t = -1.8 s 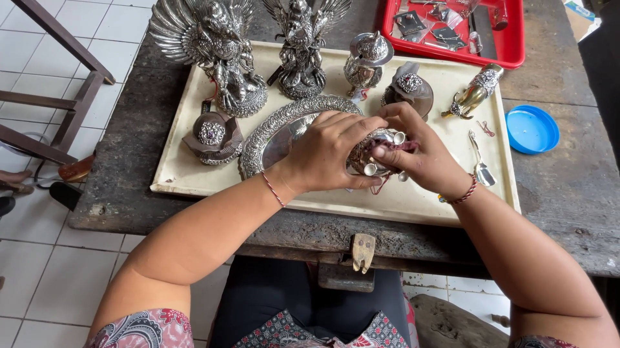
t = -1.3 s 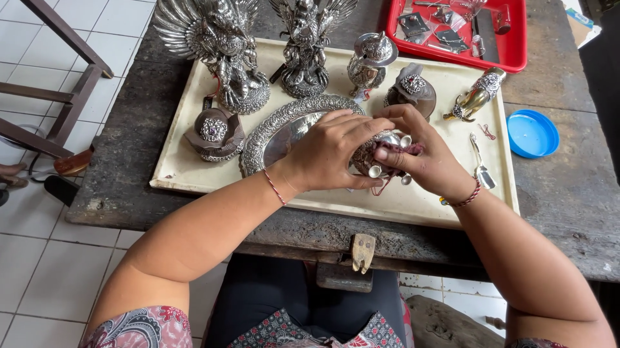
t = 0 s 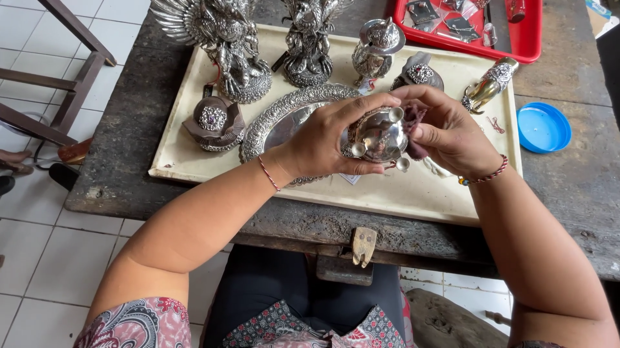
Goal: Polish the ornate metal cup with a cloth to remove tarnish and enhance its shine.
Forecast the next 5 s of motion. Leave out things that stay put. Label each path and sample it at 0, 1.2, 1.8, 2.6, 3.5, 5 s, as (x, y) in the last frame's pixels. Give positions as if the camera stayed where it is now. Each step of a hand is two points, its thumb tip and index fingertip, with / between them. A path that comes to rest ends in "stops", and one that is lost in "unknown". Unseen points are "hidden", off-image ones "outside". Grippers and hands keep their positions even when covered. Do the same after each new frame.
ornate silver footed cup: (378, 135) (379, 136) (377, 130) (380, 122) (387, 133) (381, 119)
maroon polishing cloth: (415, 130) (418, 125) (418, 112) (415, 118) (423, 128) (403, 142)
left hand: (384, 174)/(395, 97) (388, 176)/(389, 102) (387, 168)/(386, 99) (395, 160)/(386, 87) (401, 175)/(398, 91) (390, 151)/(389, 84)
right hand: (410, 132)/(394, 98) (415, 124)/(408, 106) (410, 115)/(420, 114) (406, 116)/(436, 88) (418, 126)/(399, 101) (412, 123)/(395, 113)

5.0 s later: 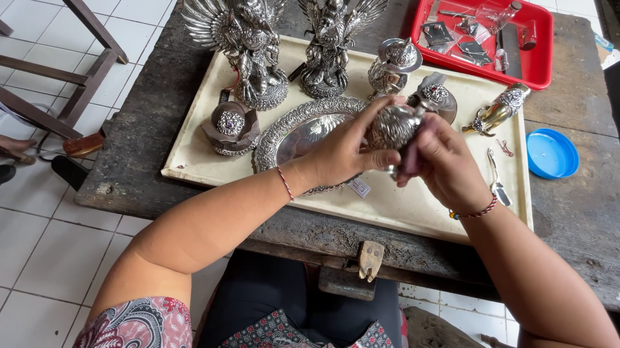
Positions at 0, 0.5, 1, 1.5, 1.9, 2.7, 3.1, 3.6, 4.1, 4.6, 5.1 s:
ornate silver footed cup: (395, 130) (393, 128) (391, 125) (392, 133) (391, 136) (397, 138) (396, 140) (392, 146) (386, 143) (388, 146) (393, 152)
maroon polishing cloth: (413, 155) (414, 156) (420, 139) (422, 157) (419, 145) (403, 162) (408, 156) (414, 158) (410, 161) (409, 164) (405, 167)
left hand: (402, 161)/(404, 98) (406, 152)/(401, 92) (403, 139)/(394, 95) (395, 144)/(388, 103) (397, 147)/(390, 111) (398, 167)/(402, 104) (407, 182)/(404, 112) (407, 183)/(400, 112) (408, 178)/(401, 115) (404, 179)/(400, 114) (402, 191)/(401, 117)
right hand: (423, 136)/(406, 126) (422, 132)/(406, 132) (413, 131)/(426, 113) (419, 147)/(445, 142) (429, 134)/(436, 132) (389, 155)/(403, 107) (410, 151)/(403, 126) (406, 150)/(389, 126) (408, 149)/(384, 152) (407, 148)/(389, 139) (401, 160)/(394, 126)

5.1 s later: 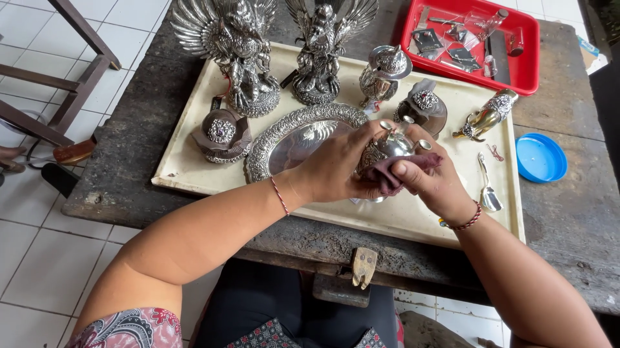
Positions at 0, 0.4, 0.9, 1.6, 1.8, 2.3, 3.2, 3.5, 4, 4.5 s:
left hand: (395, 194)/(393, 122) (397, 189)/(391, 121) (396, 189)/(395, 121) (401, 186)/(389, 121) (400, 197)/(385, 133) (394, 192)/(391, 122) (399, 186)/(393, 122) (398, 196)/(401, 124) (398, 194)/(398, 122) (395, 196)/(394, 123)
right hand: (394, 164)/(386, 130) (402, 159)/(382, 130) (400, 155)/(385, 122) (407, 156)/(385, 130) (414, 154)/(399, 146) (402, 161)/(392, 137) (403, 152)/(386, 133) (394, 168)/(399, 125) (395, 161)/(391, 130) (405, 164)/(388, 128)

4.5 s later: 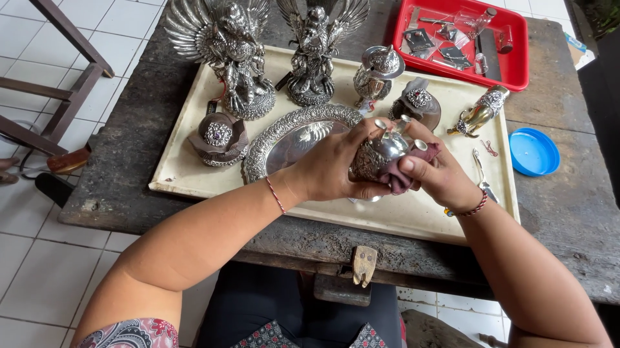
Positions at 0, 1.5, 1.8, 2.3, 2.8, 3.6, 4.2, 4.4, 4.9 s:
ornate silver footed cup: (380, 156) (378, 144) (380, 152) (377, 146) (377, 148) (372, 146) stops
maroon polishing cloth: (402, 169) (404, 159) (400, 162) (401, 162) (407, 157) (398, 162) (396, 164) (393, 169) (388, 171)
left hand: (392, 195)/(389, 125) (392, 169)/(389, 110) (395, 181)/(390, 117) (390, 178)/(386, 117) (391, 175)/(390, 116) (387, 178)/(384, 115) (375, 169)/(383, 124) (370, 165)/(375, 121) (356, 147)/(374, 131)
right hand: (401, 164)/(384, 130) (408, 146)/(385, 123) (404, 150)/(386, 133) (406, 147)/(386, 123) (413, 141)/(391, 128) (403, 147)/(383, 127) (393, 157)/(378, 134) (392, 159)/(372, 131) (387, 164)/(370, 135)

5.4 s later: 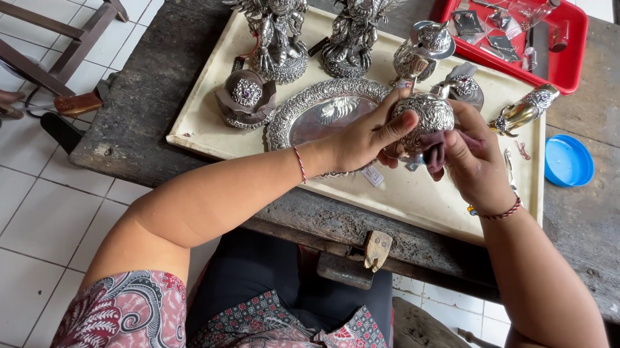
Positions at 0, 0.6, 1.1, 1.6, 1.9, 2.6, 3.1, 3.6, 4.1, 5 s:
ornate silver footed cup: (422, 121) (423, 123) (421, 136) (420, 131) (425, 135) (425, 139) (425, 135) (428, 139) (424, 128) (422, 133)
maroon polishing cloth: (437, 149) (438, 149) (437, 157) (431, 159) (429, 156) (447, 161) (448, 154) (448, 162) (444, 155) (447, 144)
left hand: (408, 122)/(417, 91) (419, 121)/(421, 95) (427, 144)/(430, 96) (424, 177)/(421, 101) (427, 171)/(427, 108) (428, 179)/(433, 100) (436, 178)/(432, 98) (432, 175)/(434, 102) (441, 158)/(431, 97) (435, 175)/(431, 104)
right hand: (449, 136)/(429, 112) (440, 136)/(444, 107) (429, 157)/(445, 108) (431, 151)/(447, 105) (418, 158)/(443, 115) (451, 145)/(449, 110) (456, 142)/(454, 114) (433, 167)/(449, 114) (455, 142)/(445, 116) (446, 141)/(444, 114)

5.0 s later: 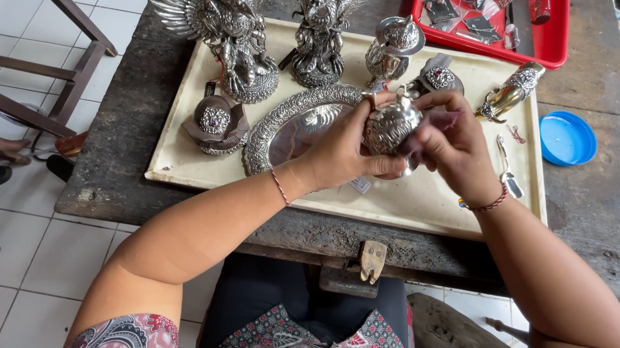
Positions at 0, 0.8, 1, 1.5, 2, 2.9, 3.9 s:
maroon polishing cloth: (424, 135) (415, 152) (427, 138) (420, 141) (426, 130) (420, 127) (421, 133)
left hand: (411, 170)/(400, 98) (404, 176)/(401, 102) (400, 165)/(400, 97) (402, 180)/(402, 106) (399, 169)/(401, 102) (400, 159)/(399, 106) (399, 169)/(392, 101)
right hand: (422, 133)/(418, 105) (405, 154)/(425, 109) (420, 135)/(418, 105) (407, 151)/(423, 110) (425, 127)/(421, 111) (418, 121)/(412, 113) (400, 149)/(414, 109)

